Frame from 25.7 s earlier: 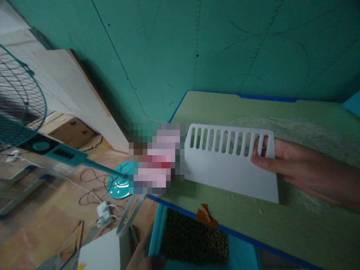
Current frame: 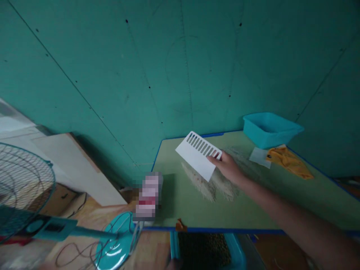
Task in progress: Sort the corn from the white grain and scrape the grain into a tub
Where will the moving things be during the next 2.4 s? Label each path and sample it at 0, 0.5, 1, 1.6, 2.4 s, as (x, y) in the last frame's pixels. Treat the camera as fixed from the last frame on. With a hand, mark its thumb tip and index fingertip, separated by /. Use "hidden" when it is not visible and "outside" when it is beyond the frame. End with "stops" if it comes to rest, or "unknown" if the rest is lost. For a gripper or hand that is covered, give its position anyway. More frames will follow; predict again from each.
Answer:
white slotted plastic scraper: (199, 155) (209, 148) (212, 158) (211, 161) (210, 165)
right hand: (207, 158)/(209, 159) (220, 155)/(223, 154) (225, 152)/(225, 154) (222, 154)/(223, 157) (221, 156)/(220, 158)

